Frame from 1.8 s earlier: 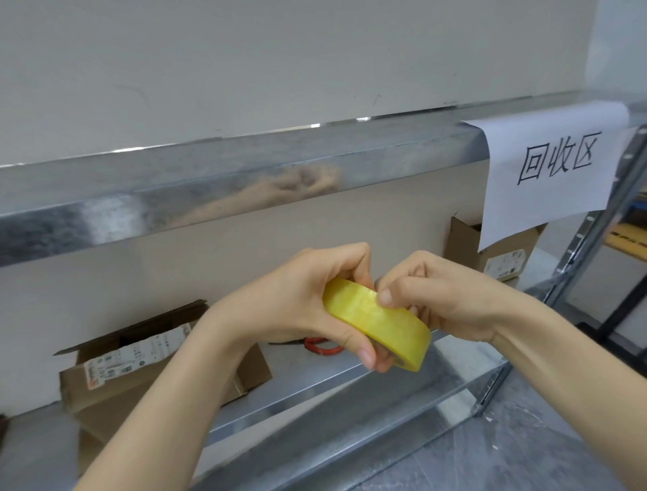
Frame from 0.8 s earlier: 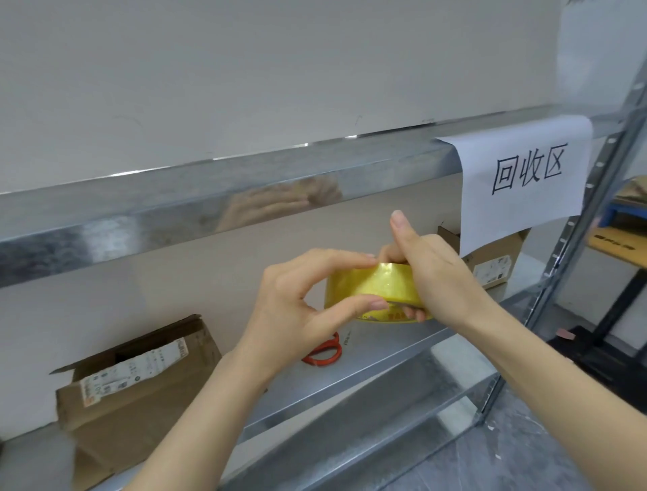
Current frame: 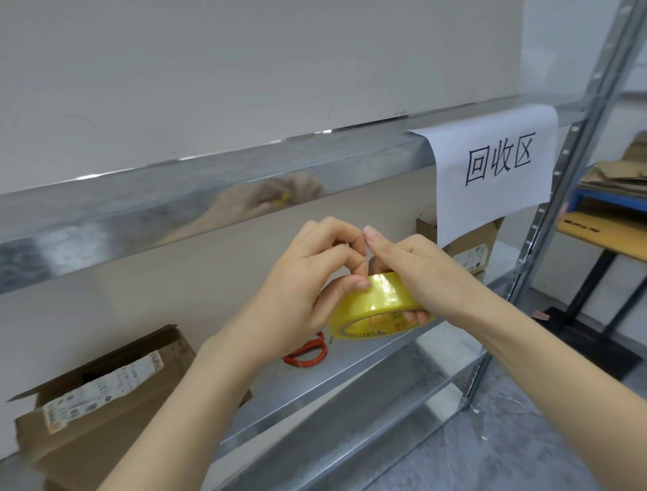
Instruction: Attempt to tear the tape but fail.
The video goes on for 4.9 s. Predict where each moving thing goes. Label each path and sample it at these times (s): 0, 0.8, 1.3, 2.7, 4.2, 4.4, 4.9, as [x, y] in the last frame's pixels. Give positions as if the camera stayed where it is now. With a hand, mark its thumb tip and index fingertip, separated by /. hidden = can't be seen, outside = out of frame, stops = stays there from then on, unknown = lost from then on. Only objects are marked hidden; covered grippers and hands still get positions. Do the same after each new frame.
yellow tape roll: [376, 306] [386, 310] [385, 320] [365, 314] [327, 291] [314, 303] [315, 334]
left hand: [366, 268]/[356, 277] [376, 291]/[379, 279] [368, 278]/[361, 289] [347, 289]/[342, 300] [302, 274]/[298, 260] [280, 276]/[289, 263] [243, 283]/[240, 265]
right hand: [359, 226]/[373, 299] [368, 221]/[389, 297] [365, 230]/[381, 302] [339, 245]/[364, 297] [303, 284]/[320, 294] [300, 296]/[298, 270] [285, 311]/[274, 306]

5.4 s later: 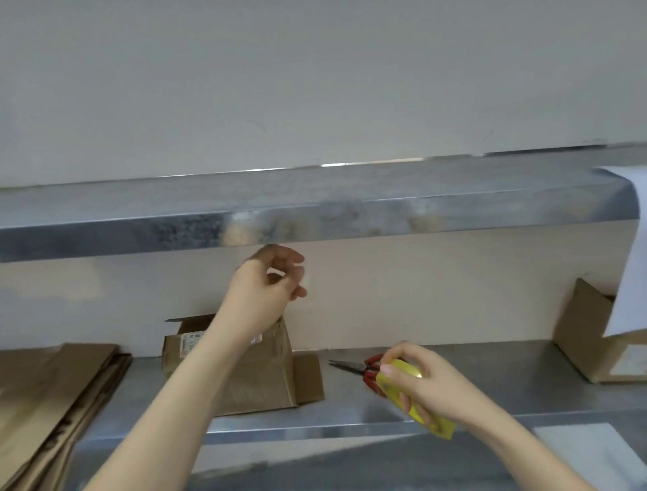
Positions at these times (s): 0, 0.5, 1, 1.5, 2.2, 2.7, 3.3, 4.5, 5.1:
yellow tape roll: [414, 398] [400, 369] [342, 335] [303, 303] [284, 303] [285, 307] [288, 309] stops
cardboard box with torn shipping label: [235, 366] [235, 366] [235, 366] [216, 359] [226, 364] stops
left hand: [297, 263]/[303, 260] [333, 296]/[336, 297] [284, 298]/[280, 294] [226, 293]/[224, 298] [219, 319]/[215, 323] [213, 331]/[203, 334] stops
right hand: [383, 363]/[383, 367] [370, 333]/[357, 339] [307, 327]/[316, 334] [264, 294]/[275, 300] [250, 317]/[256, 320] [246, 326]/[255, 331] stops

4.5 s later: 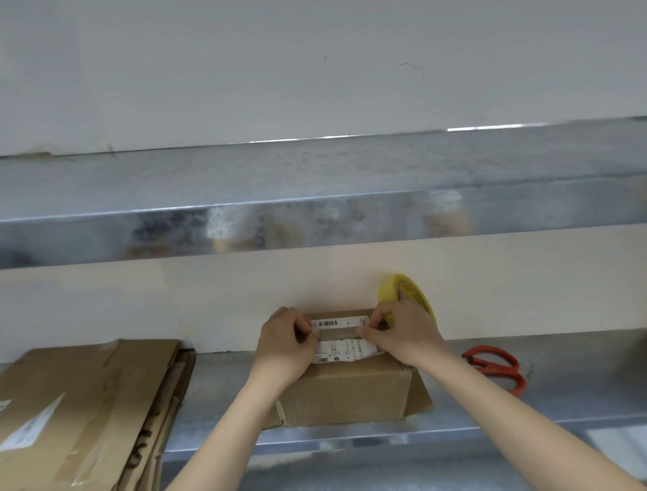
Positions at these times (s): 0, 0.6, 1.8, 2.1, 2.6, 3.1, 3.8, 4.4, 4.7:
yellow tape roll: [406, 304] [407, 304] [409, 307] [409, 308] [413, 305] [446, 326] [573, 347] outside outside
left hand: [310, 329]/[308, 333] [308, 332]/[307, 336] [303, 333]/[310, 318] [315, 321]/[309, 315] [296, 324]/[311, 302] [352, 284]/[353, 274] [544, 309]/[540, 318] outside outside
right hand: [356, 325]/[369, 330] [357, 326]/[368, 329] [364, 331]/[370, 329] [367, 322]/[363, 323] [380, 326]/[368, 321] [424, 320]/[422, 274] [603, 334]/[530, 287] outside outside

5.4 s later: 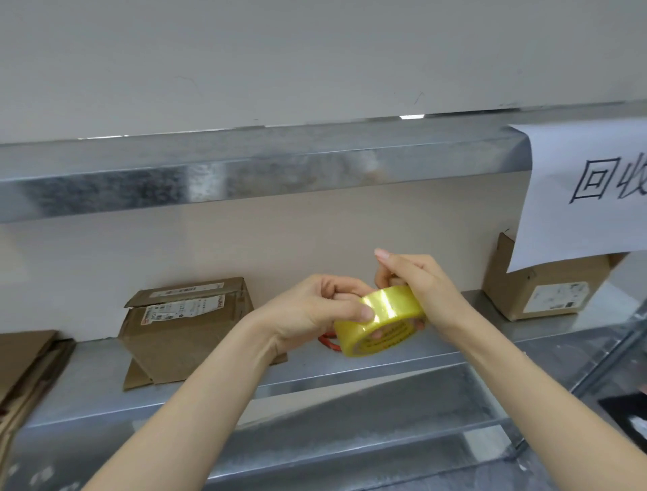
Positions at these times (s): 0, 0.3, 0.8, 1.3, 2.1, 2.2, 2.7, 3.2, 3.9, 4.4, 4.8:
yellow tape roll: [379, 321] [378, 301] [394, 281] [392, 275] [392, 270] [393, 271] [391, 262] [397, 277] [410, 279] [426, 290] [433, 282]
left hand: [374, 324]/[385, 312] [370, 279]/[381, 265] [378, 279]/[373, 273] [376, 272]/[365, 271] [380, 258]/[370, 258] [384, 259]/[370, 261] [379, 256]/[370, 244] [387, 269]/[371, 265] [396, 268]/[393, 258] [411, 271]/[396, 273] [409, 260]/[406, 254]
right hand: [370, 248]/[385, 290] [376, 265]/[386, 302] [394, 246]/[398, 279] [394, 241]/[398, 272] [405, 235]/[409, 269] [408, 234]/[412, 269] [393, 254]/[394, 263] [397, 268]/[393, 276] [408, 269]/[409, 288] [432, 285]/[435, 301] [441, 278]/[442, 294]

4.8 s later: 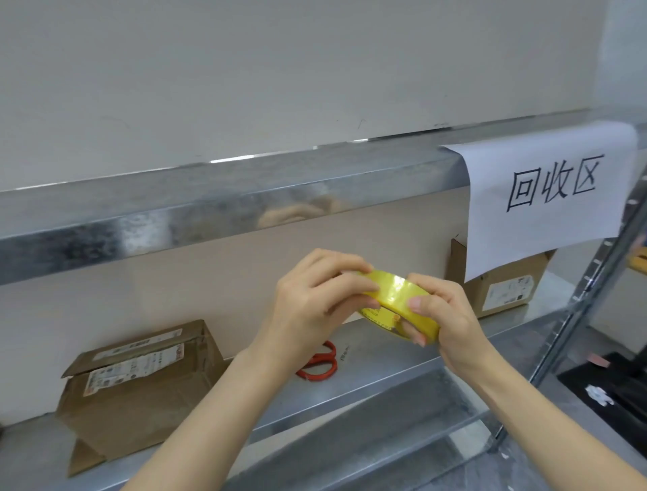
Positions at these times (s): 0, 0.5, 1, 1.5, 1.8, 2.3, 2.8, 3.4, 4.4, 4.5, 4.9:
yellow tape roll: [398, 306] [393, 308] [393, 305] [396, 292] [396, 303] [395, 310] [391, 315] [349, 310] [336, 310] stops
left hand: [372, 286]/[369, 281] [372, 286]/[360, 290] [370, 286]/[366, 286] [372, 272]/[371, 261] [373, 282]/[359, 281] [374, 300]/[368, 280] [374, 292]/[366, 297] [355, 315]/[363, 277] [321, 297]/[320, 295] [320, 298]/[318, 298] [325, 289]/[325, 286]
right hand: [405, 301]/[409, 315] [401, 304]/[400, 315] [399, 301]/[398, 316] [410, 289]/[405, 303] [404, 299]/[404, 314] [402, 295]/[407, 319] [398, 309]/[384, 317] [360, 300]/[359, 323] [340, 280]/[341, 317] [350, 281]/[343, 314] [349, 277]/[338, 316]

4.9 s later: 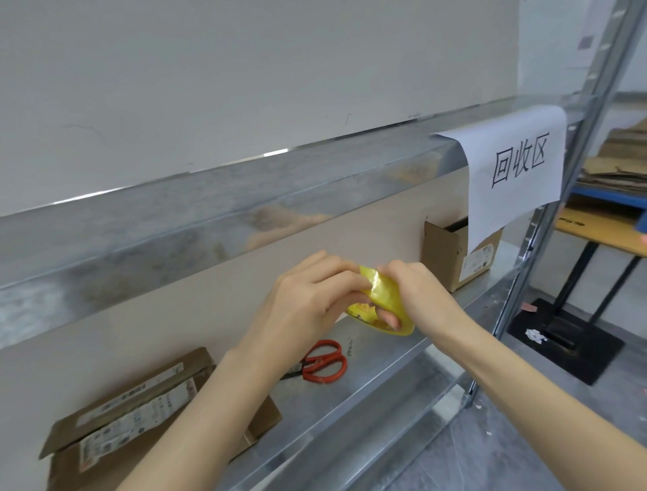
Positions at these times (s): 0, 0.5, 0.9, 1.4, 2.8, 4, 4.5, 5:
yellow tape roll: [380, 301] [385, 298] [406, 301] [421, 300] [422, 291] [469, 304] [484, 310] [481, 304]
left hand: [366, 284]/[362, 281] [374, 284]/[369, 280] [391, 291]/[385, 290] [411, 291]/[393, 300] [438, 294]/[429, 284] [466, 269]/[447, 280] [455, 281]/[445, 287] [471, 271]/[469, 277]
right hand: [380, 268]/[389, 307] [386, 269]/[395, 303] [396, 269]/[414, 312] [404, 261]/[419, 311] [418, 204]/[429, 224] [478, 278]/[480, 304] [480, 281]/[493, 299] [481, 267]/[491, 290]

